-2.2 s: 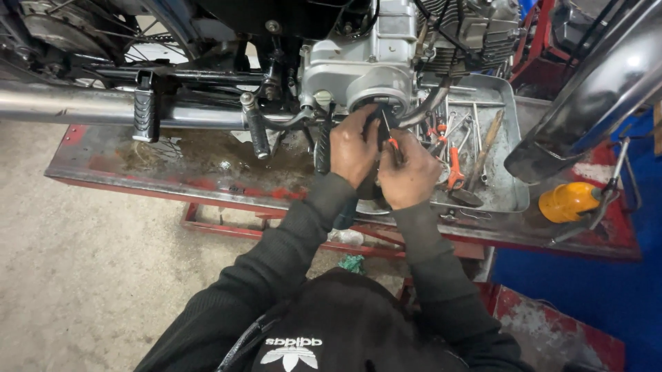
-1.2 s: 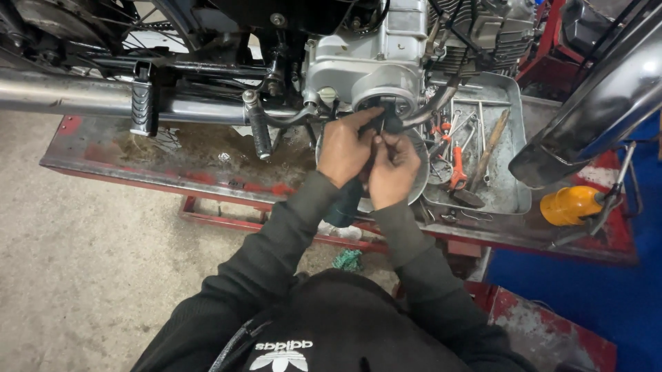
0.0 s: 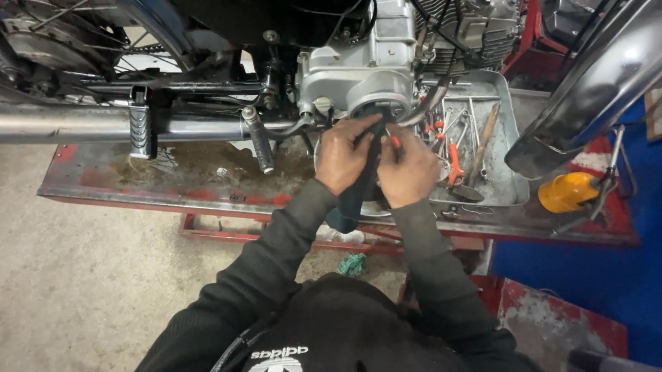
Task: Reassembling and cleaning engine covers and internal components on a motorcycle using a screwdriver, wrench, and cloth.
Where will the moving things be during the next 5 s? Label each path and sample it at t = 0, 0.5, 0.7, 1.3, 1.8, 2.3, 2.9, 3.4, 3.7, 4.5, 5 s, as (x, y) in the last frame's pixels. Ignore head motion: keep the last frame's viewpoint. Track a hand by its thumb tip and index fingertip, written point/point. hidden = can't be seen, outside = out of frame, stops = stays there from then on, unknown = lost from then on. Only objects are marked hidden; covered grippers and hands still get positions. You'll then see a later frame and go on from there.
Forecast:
orange-handled screwdriver: (394, 139) (391, 140) (392, 139) (396, 151) (403, 157) (410, 162) hidden hidden hidden hidden hidden
dark green cloth: (360, 181) (359, 184) (360, 186) (358, 190) (361, 190) (370, 185) (393, 203) (354, 206) (305, 224) outside outside
left hand: (370, 135)/(379, 116) (374, 141)/(387, 119) (375, 142)/(390, 119) (376, 146)/(388, 128) (375, 142)/(388, 123) (374, 146)/(388, 135) (379, 168)/(384, 158) (386, 237)/(370, 206) (335, 270)/(311, 226) outside outside
right hand: (387, 140)/(390, 129) (396, 131)/(391, 136) (390, 141)/(392, 129) (400, 153)/(396, 142) (387, 147)/(389, 126) (417, 161)/(411, 156) (401, 233)/(397, 211) (368, 199)/(370, 188) (308, 172)/(310, 184) outside outside

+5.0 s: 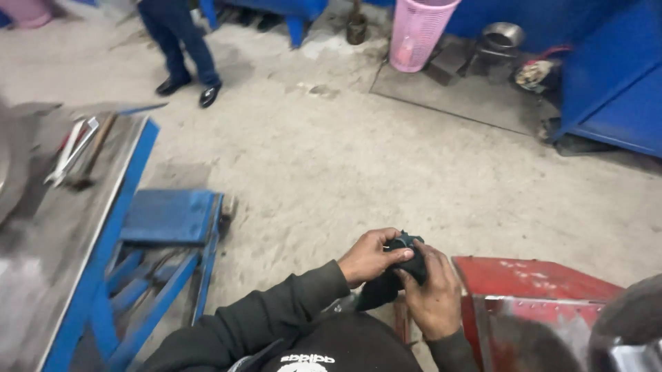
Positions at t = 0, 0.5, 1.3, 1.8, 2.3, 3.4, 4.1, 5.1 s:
dark green cloth: (401, 263) (516, 194) outside outside outside hidden hidden outside
left hand: (411, 252)/(406, 252) (523, 193)/(522, 185) outside outside outside outside outside outside
right hand: (400, 269)/(416, 243) (527, 196)/(527, 197) outside outside outside outside outside unknown

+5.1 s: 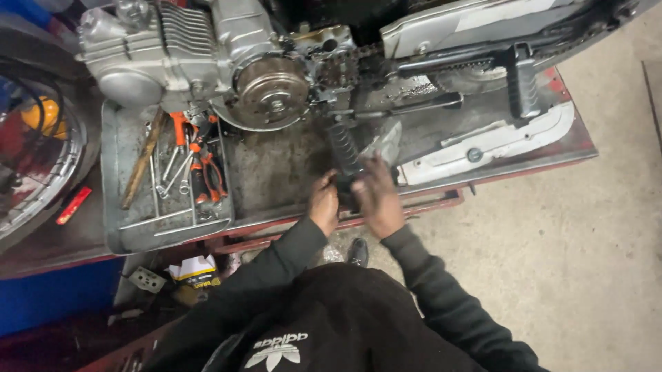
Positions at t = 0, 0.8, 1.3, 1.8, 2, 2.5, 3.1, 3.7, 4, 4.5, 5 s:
dark green cloth: (350, 184) (265, 171) (247, 155) (281, 152) (217, 198) (185, 188) (252, 164) (226, 212) (263, 194) (230, 181) (235, 201)
silver engine side cover: (374, 155) (256, 217) (240, 196) (229, 194) (235, 185) (237, 182) (222, 195) (215, 179) (238, 187) (221, 183) (227, 185)
left hand: (343, 182)/(347, 175) (205, 226)/(209, 228) (179, 212)/(180, 213) (157, 216)/(161, 214) (168, 211)/(167, 211) (161, 211)/(164, 211) (139, 223)/(146, 217) (133, 215)/(150, 208) (162, 229)/(177, 219) (150, 227)/(165, 216) (149, 218)/(165, 208)
right hand: (352, 179)/(357, 172) (273, 167)/(275, 161) (251, 170)/(262, 164) (286, 153)/(316, 141) (172, 214)/(197, 202) (192, 185)/(191, 176) (259, 161)/(265, 150) (224, 203)/(240, 188) (262, 162)/(296, 153) (232, 188)/(243, 178) (225, 187)/(259, 173)

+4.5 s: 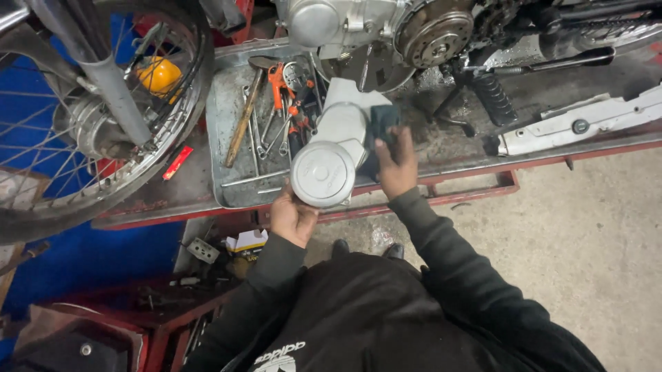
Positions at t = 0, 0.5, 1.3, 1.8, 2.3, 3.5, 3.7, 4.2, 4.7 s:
dark green cloth: (381, 132) (374, 155) (348, 170) (344, 182) (404, 164) (394, 144) stops
silver engine side cover: (337, 145) (344, 146) (355, 136) (371, 147) (340, 174) (454, 73) (459, 51) (451, 38) (450, 35)
left hand: (293, 177)/(302, 168) (295, 168)/(304, 160) (323, 146)/(332, 150) (314, 141)/(344, 149) (285, 174)/(288, 175) (399, 87)/(390, 79) (419, 59)/(403, 65) (429, 41)/(406, 52) (423, 53)/(402, 56)
right hand: (381, 140)/(388, 131) (368, 140)/(390, 131) (337, 188)/(345, 178) (335, 176)/(340, 171) (427, 111)/(432, 116) (569, 43)/(609, 27) (575, 13)/(606, 2) (561, 9)/outside (559, 1)/outside

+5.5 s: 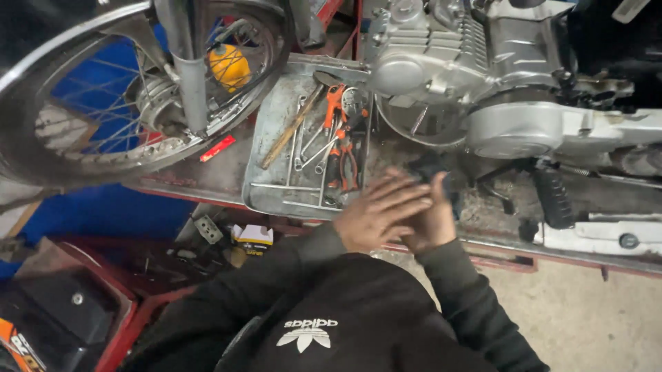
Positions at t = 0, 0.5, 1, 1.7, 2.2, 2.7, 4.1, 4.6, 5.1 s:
T-handle socket wrench: (312, 206) (312, 206) (312, 206) (312, 206) (312, 206) (312, 206) (312, 206) (271, 197) (324, 171)
left hand: (416, 231)/(432, 203) (326, 190)/(337, 185) (321, 191)/(325, 189) (320, 197)/(320, 192) (325, 177)/(329, 180) (324, 203)/(323, 201) (247, 170)/(251, 174) (262, 187)/(264, 185) (264, 183)/(265, 183)
right hand: (442, 174)/(389, 170) (354, 190)/(354, 183) (336, 200)/(339, 199) (331, 201)/(334, 195) (328, 188)/(330, 183) (343, 187)/(344, 186) (305, 176)/(311, 175) (283, 205)/(282, 182) (331, 190)/(337, 179)

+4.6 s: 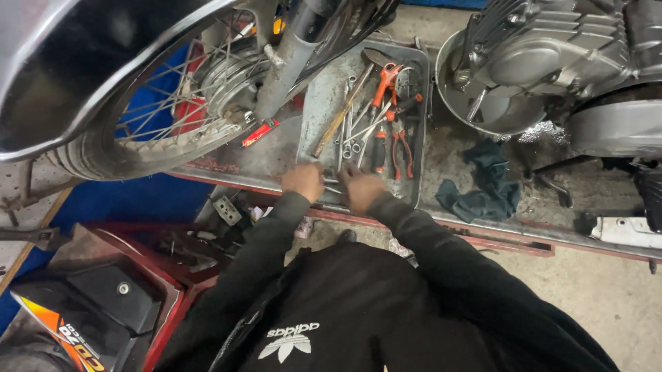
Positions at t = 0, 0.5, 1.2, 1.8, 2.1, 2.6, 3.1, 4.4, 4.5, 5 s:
T-handle socket wrench: (336, 191) (403, 165) (577, 275) outside outside outside outside outside outside outside
small metal bolt: hidden hidden hidden (545, 203) (565, 216) (615, 215) outside outside outside outside
left hand: (320, 179)/(319, 177) (322, 175)/(321, 175) (442, 155)/(451, 148) (542, 195)/(550, 191) (568, 207)/(571, 200) (629, 209)/(622, 200) outside (599, 160)/(590, 164) (597, 160)/(594, 163) (629, 171)/(628, 181)
right hand: (343, 198)/(341, 174) (400, 184)/(407, 173) (539, 316)/(543, 314) outside outside outside outside outside outside outside

